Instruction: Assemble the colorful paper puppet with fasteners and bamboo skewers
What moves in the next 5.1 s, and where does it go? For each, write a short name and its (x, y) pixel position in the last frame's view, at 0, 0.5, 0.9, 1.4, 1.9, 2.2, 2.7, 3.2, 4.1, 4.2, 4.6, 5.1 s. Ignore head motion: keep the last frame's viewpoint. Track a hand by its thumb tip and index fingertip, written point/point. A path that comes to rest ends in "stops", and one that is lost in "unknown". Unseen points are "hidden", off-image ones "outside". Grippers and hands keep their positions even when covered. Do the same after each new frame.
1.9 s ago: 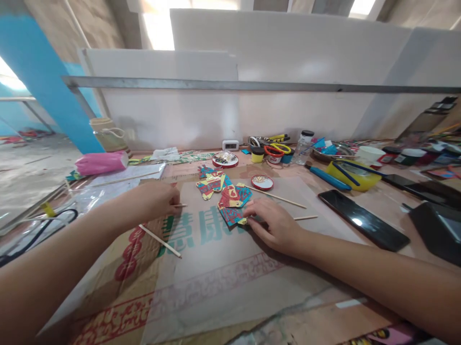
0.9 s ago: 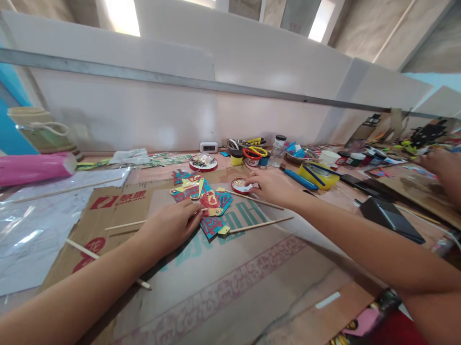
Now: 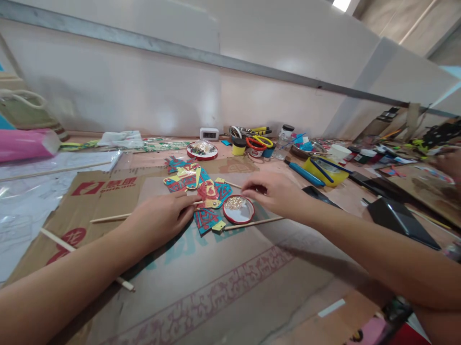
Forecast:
small red lid of fasteners: (238, 209) (237, 210) (237, 210) (237, 210) hidden hidden hidden (238, 210) (233, 155) (234, 156) (227, 153) (210, 152)
bamboo skewer: (148, 212) (148, 212) (148, 212) (148, 211) (161, 209) (161, 208) (166, 211) (158, 205) stops
left hand: (195, 207)/(199, 201) (195, 208)/(200, 201) (195, 207)/(201, 200) (195, 207)/(201, 200) (200, 212)/(204, 204) (199, 206)/(204, 202) (198, 216)/(198, 211) (194, 208)/(194, 207) (193, 212)/(196, 211) stops
right hand: (242, 196)/(242, 198) (235, 202)/(230, 200) (234, 203)/(232, 205) (237, 194)/(233, 197) (211, 204)/(206, 205) (209, 205)/(205, 198) (207, 211)/(205, 207) (242, 197)/(243, 197) (237, 153)/(241, 151) (237, 154)/(241, 151) (228, 151)/(234, 147) (213, 151)/(219, 147)

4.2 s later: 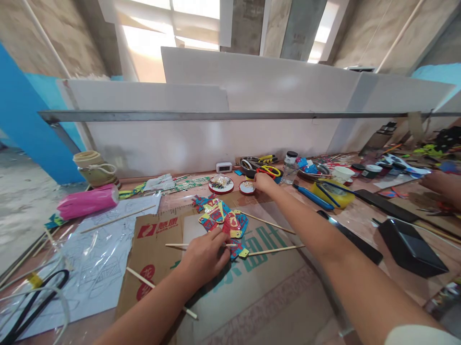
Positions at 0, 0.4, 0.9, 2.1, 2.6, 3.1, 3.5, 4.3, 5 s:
small red lid of fasteners: (248, 188) (241, 186) (228, 186) stops
bamboo skewer: (201, 245) (202, 245) (201, 245) (194, 240) (198, 239) (198, 238) (193, 229) (198, 230) (204, 231)
left hand: (226, 247)/(227, 246) (227, 248)/(228, 247) (227, 247)/(229, 246) (217, 236)/(221, 232) (220, 238)/(223, 235) (219, 238)/(222, 237) (219, 235)/(220, 232) (221, 237)/(222, 236) (222, 237)/(224, 237)
right hand: (250, 186)/(253, 182) (242, 183)/(246, 178) (230, 185)/(233, 180) (226, 232)/(224, 232) (228, 234)/(226, 235) (227, 237)/(226, 238) (227, 232)/(226, 234) (230, 237)/(227, 237) (231, 239)/(230, 239)

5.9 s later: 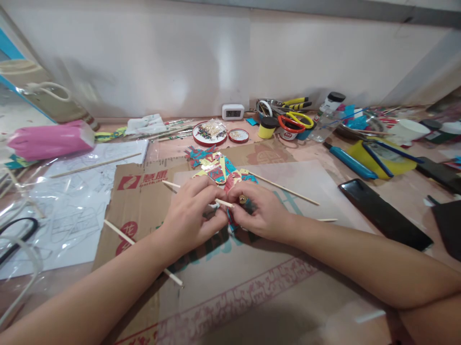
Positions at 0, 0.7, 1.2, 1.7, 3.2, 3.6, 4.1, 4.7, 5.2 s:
colorful paper puppet: (225, 174) (225, 174) (225, 174) (225, 174) (225, 174) (225, 174) (219, 181) (219, 183) (216, 184)
bamboo skewer: (197, 194) (187, 192) (187, 192) (187, 191) (269, 218) (262, 216) (265, 217) stops
left hand: (221, 205)/(225, 204) (220, 202)/(222, 198) (218, 197)/(221, 197) (218, 197)/(221, 197) (212, 198)/(214, 197) (209, 202)/(203, 203) (185, 173)/(194, 167) (209, 199)/(217, 179) (212, 209)/(208, 185)
right hand: (234, 206)/(231, 209) (234, 203)/(237, 201) (231, 198)/(237, 197) (229, 198)/(236, 199) (237, 208)/(240, 202) (229, 208)/(231, 204) stops

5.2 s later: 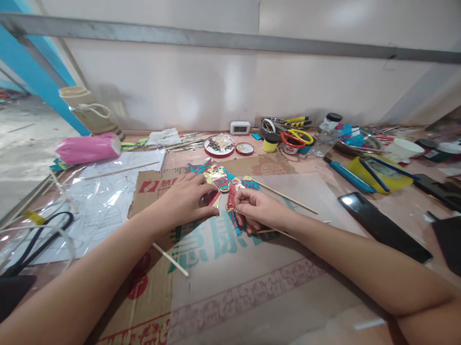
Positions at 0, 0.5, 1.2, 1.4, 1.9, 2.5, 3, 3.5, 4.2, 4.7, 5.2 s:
colorful paper puppet: (226, 190) (227, 191) (231, 196) (233, 197) (231, 199) (233, 198) (233, 193) stops
bamboo skewer: (268, 223) (269, 223) (278, 231) (277, 234) (277, 236) (276, 235) (276, 236) (274, 237) (275, 241) stops
left hand: (220, 213)/(217, 191) (219, 212)/(223, 190) (233, 198)/(231, 199) (235, 201)/(229, 204) (234, 201)/(227, 204) (235, 203)/(230, 206) (232, 207)/(234, 204) (231, 205)/(231, 205) (233, 204)/(232, 208) (231, 205)/(231, 208) (233, 209)/(232, 212)

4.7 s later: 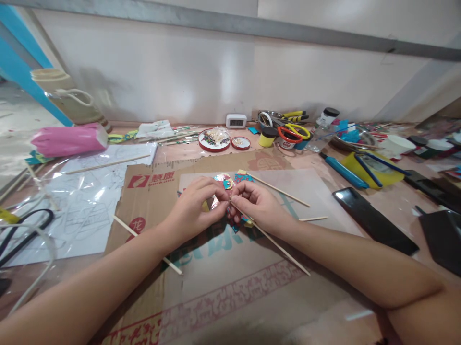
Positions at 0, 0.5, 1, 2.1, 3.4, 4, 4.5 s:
bamboo skewer: (270, 239) (271, 241) (271, 241) (271, 248) (256, 262) (246, 271) (243, 277)

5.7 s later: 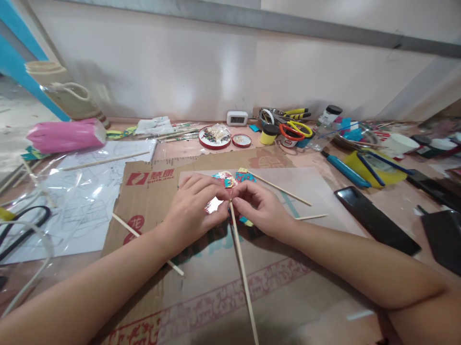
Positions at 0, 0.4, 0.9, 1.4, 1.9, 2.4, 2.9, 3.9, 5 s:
bamboo skewer: (244, 274) (251, 272) (258, 267) (257, 266) (259, 271) (258, 269) (260, 267) (259, 265) (260, 273)

